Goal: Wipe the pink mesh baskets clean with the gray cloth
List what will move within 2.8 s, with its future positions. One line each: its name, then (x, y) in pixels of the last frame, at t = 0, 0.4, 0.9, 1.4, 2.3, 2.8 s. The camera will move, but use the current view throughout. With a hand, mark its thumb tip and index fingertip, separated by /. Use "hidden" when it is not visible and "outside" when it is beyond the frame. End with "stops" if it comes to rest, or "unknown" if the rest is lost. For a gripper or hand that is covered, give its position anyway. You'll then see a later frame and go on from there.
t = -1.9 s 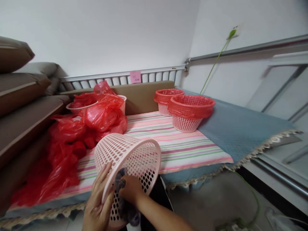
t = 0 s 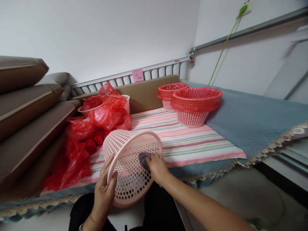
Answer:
pink mesh basket: (132, 166) (130, 165) (128, 168) (127, 162) (123, 165) (124, 163)
gray cloth: (144, 160) (123, 185) (139, 167) (125, 190) (132, 166) hidden
left hand: (116, 173)/(114, 159) (113, 179)/(112, 167) (113, 183)/(111, 169) (110, 181)/(111, 163) (108, 184)/(109, 165) (107, 184)/(108, 164)
right hand: (152, 171)/(148, 164) (125, 192)/(123, 181) (150, 174)/(146, 167) (133, 191)/(129, 176) (143, 176)/(138, 166) unknown

